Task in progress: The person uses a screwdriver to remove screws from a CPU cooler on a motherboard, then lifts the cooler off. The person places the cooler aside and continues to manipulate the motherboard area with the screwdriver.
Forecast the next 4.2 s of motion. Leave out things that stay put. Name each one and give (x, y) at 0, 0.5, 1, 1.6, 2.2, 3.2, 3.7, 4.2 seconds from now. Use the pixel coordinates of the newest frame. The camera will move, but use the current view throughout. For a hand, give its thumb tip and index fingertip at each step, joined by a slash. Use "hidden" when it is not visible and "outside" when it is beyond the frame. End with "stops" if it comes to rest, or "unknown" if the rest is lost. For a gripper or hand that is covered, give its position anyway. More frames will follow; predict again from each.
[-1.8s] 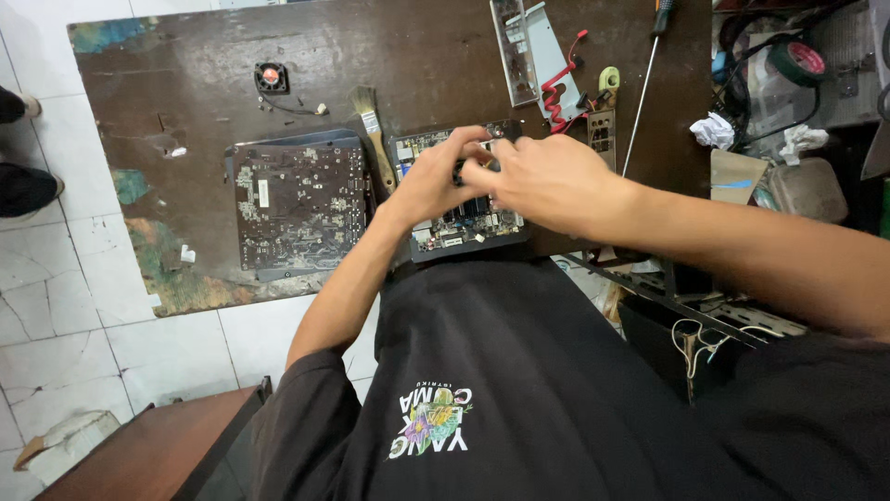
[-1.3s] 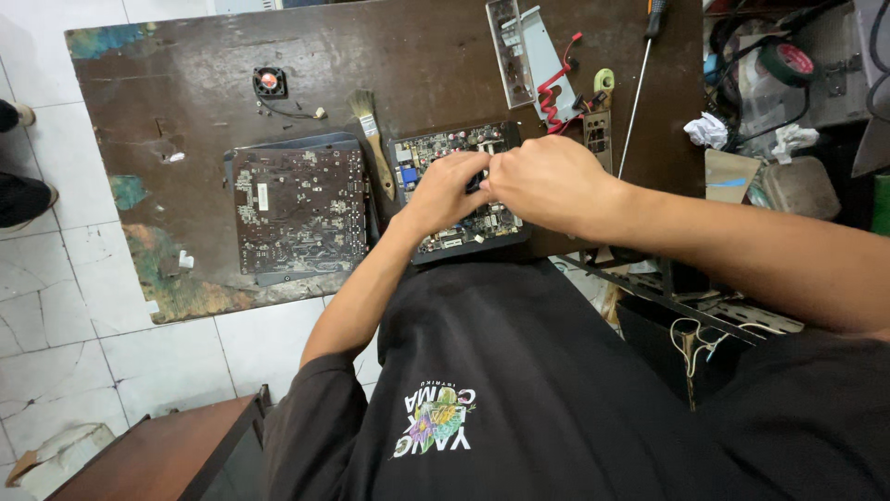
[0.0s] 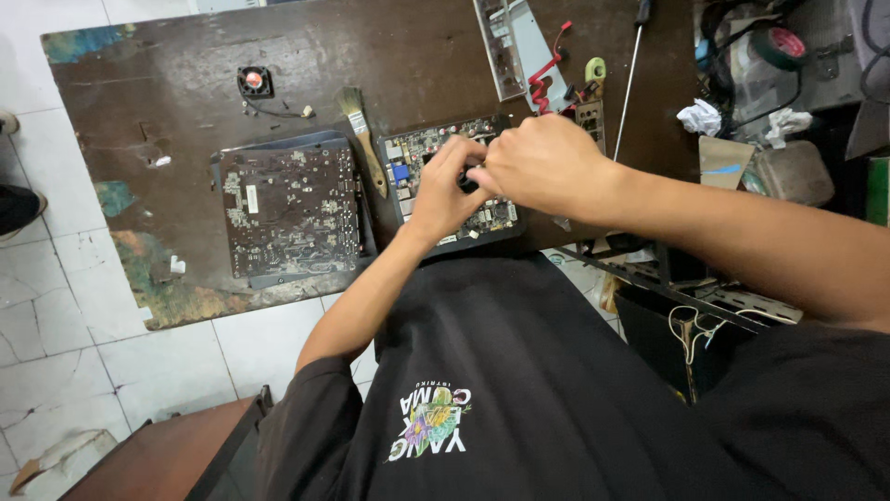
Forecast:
small black cooler fan with orange label: (467, 175) (444, 175) stops
left hand: (502, 178)/(491, 155) (509, 198)/(504, 154) (516, 190)/(506, 189) (522, 188)/(506, 185) (527, 188)/(508, 183) (514, 196)/(501, 189) (531, 187)/(516, 175) (529, 186)/(520, 161)
right hand: (479, 171)/(514, 167) (494, 184)/(506, 176) (493, 190)/(486, 176) (505, 188)/(506, 175) (503, 200)/(502, 168) (504, 189)/(509, 176) (499, 190)/(519, 188) (523, 179)/(529, 176)

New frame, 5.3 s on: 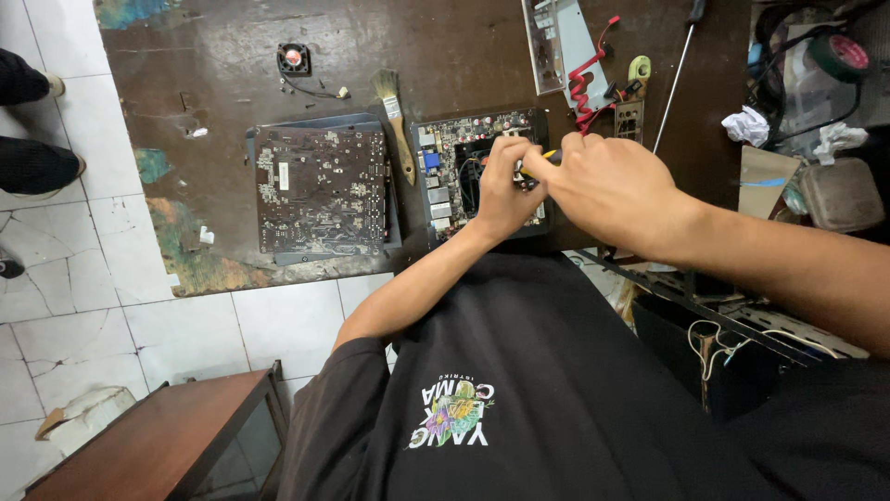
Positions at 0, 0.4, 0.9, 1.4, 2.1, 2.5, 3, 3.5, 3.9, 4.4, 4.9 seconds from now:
yellow and black screwdriver: (548, 156) (527, 171) (521, 173) (518, 165) (523, 163) (522, 162) (530, 155) (592, 118) (609, 135) (556, 169) (584, 153)
small black cooler fan with orange label: (483, 164) (481, 165) (496, 173) (493, 164) (501, 161) (496, 163) (493, 161) (493, 156) (495, 154) (522, 153) (521, 150)
left hand: (547, 164)/(537, 146) (546, 176)/(526, 157) (534, 197)/(526, 159) (525, 181)/(524, 140) (538, 182)/(531, 133) (525, 185)/(532, 149) (515, 183)/(519, 147) (499, 171)/(506, 165) (505, 190)/(504, 170) (539, 186)/(548, 143) (547, 167)/(552, 138)
right hand: (565, 170)/(549, 157) (558, 168)/(543, 147) (539, 181)/(563, 172) (551, 173)/(547, 156) (514, 183)/(545, 145) (518, 174)/(558, 165) (536, 178)/(565, 147) (600, 124)/(625, 113) (633, 140)/(641, 138) (548, 188)/(562, 161) (579, 179)/(595, 127)

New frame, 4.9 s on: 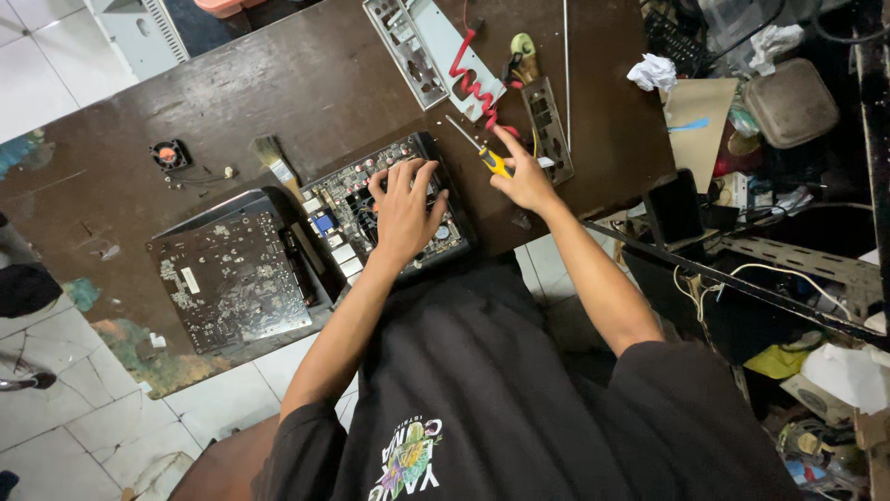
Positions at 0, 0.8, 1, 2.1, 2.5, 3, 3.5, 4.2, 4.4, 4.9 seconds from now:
yellow and black screwdriver: (488, 156) (514, 140) (510, 144) (445, 204) (443, 215) (406, 203) (371, 202) (379, 191) stops
small black cooler fan with orange label: (409, 186) (402, 189) (402, 191) (374, 212) (374, 212) (369, 214) (363, 212) (372, 212) stops
left hand: (443, 193)/(435, 166) (442, 189)/(433, 165) (441, 190)/(434, 165) (417, 250)/(418, 245) (405, 254)/(408, 249) (390, 248)/(369, 228) (390, 254)/(359, 215) (386, 247)/(356, 213) (387, 246)/(358, 214) (374, 239)/(352, 209)
right hand: (491, 184)/(492, 126) (499, 158)/(502, 147) (496, 159)/(506, 150) (419, 244)/(432, 222) (414, 256)/(428, 233) (395, 238)/(400, 221) (374, 232)/(374, 213) (379, 216)/(379, 202) (371, 224)/(373, 204) (377, 223)/(381, 202)

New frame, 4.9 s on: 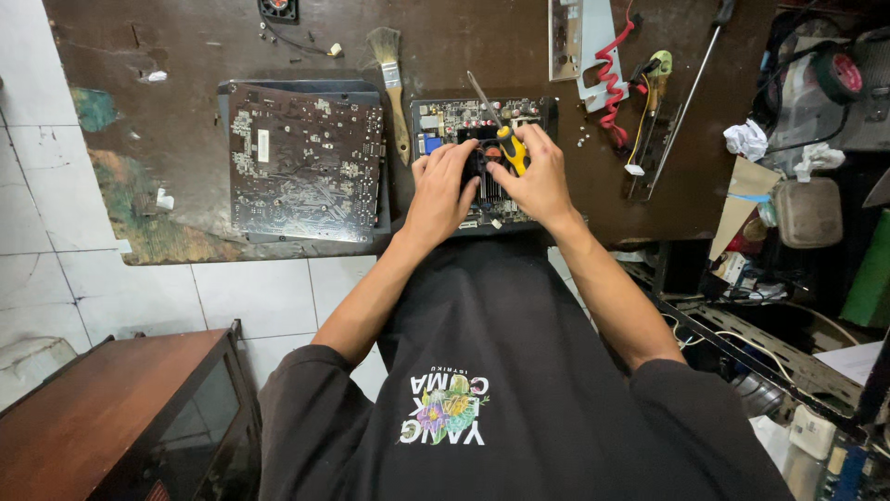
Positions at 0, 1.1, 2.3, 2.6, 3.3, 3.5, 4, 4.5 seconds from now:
yellow and black screwdriver: (506, 138) (498, 142) (547, 138) (564, 141) (548, 235) (549, 232) (563, 146) (552, 144)
small black cooler fan with orange label: (489, 153) (482, 154) (495, 154) (510, 155) (510, 197) (511, 196) (516, 168) (505, 159)
left hand: (474, 181)/(475, 141) (479, 180)/(478, 141) (491, 179)/(494, 132) (500, 180)/(507, 144) (485, 180)/(501, 181) (487, 180)/(502, 182) (502, 187)/(505, 167) (486, 173)/(486, 154)
right hand: (492, 166)/(508, 147) (493, 168)/(502, 146) (515, 161)/(528, 152) (518, 165)/(541, 157) (531, 199)/(539, 219) (530, 200)/(539, 216) (529, 168)/(542, 155) (517, 171)/(528, 153)

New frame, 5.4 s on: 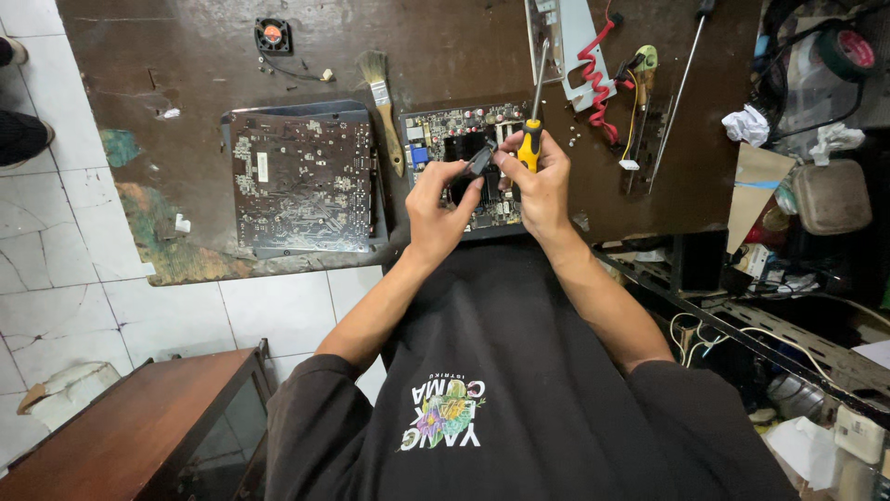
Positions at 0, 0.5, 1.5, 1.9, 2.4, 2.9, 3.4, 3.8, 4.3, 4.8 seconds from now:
yellow and black screwdriver: (533, 131) (530, 130) (532, 136) (531, 122) (539, 125) (517, 149) (528, 126) (518, 137) (515, 150) (510, 154)
small black cooler fan with orange label: (480, 160) (487, 170) (481, 161) (489, 163) (480, 155) (470, 155) (465, 143) stops
left hand: (480, 180)/(468, 168) (486, 186)/(483, 174) (482, 173)/(474, 163) (485, 183)/(484, 174) (479, 172)/(470, 165) (473, 173)/(461, 167) (464, 161)/(453, 153) (467, 166)/(462, 157) (462, 167)/(458, 158) (461, 167)/(454, 157)
right hand: (495, 153)/(509, 141) (495, 157)/(507, 141) (497, 154)/(514, 143) (488, 151)/(509, 138) (494, 146)/(516, 137) (487, 150)/(500, 143) (487, 144)/(511, 136) (475, 161)/(495, 154) (470, 167)/(497, 160) (470, 168)/(493, 166)

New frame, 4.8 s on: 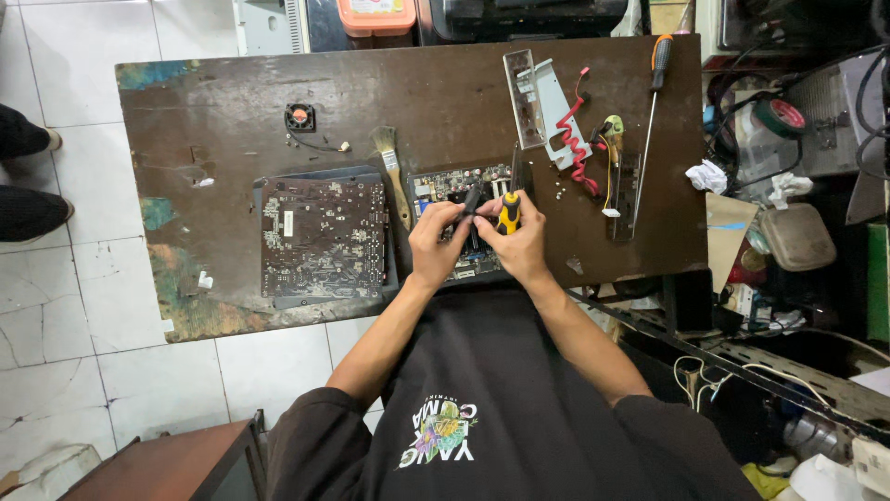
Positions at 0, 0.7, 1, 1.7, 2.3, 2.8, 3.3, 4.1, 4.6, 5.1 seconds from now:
yellow and black screwdriver: (510, 203) (573, 181) (565, 193) (523, 201) (506, 204) (505, 195) (496, 202) (481, 225) (481, 226) (494, 214)
left hand: (469, 216)/(463, 207) (473, 215)/(476, 188) (478, 218)/(486, 194) (470, 212)/(465, 181) (472, 209)/(471, 193) stops
right hand: (476, 217)/(497, 214) (545, 194)/(559, 190) (549, 208)/(559, 202) (498, 215)/(512, 211) (478, 216)/(492, 213) (474, 213)/(490, 211) (471, 214)/(482, 215) (476, 227)/(480, 222) (474, 224)/(482, 221) (477, 219)/(485, 212)

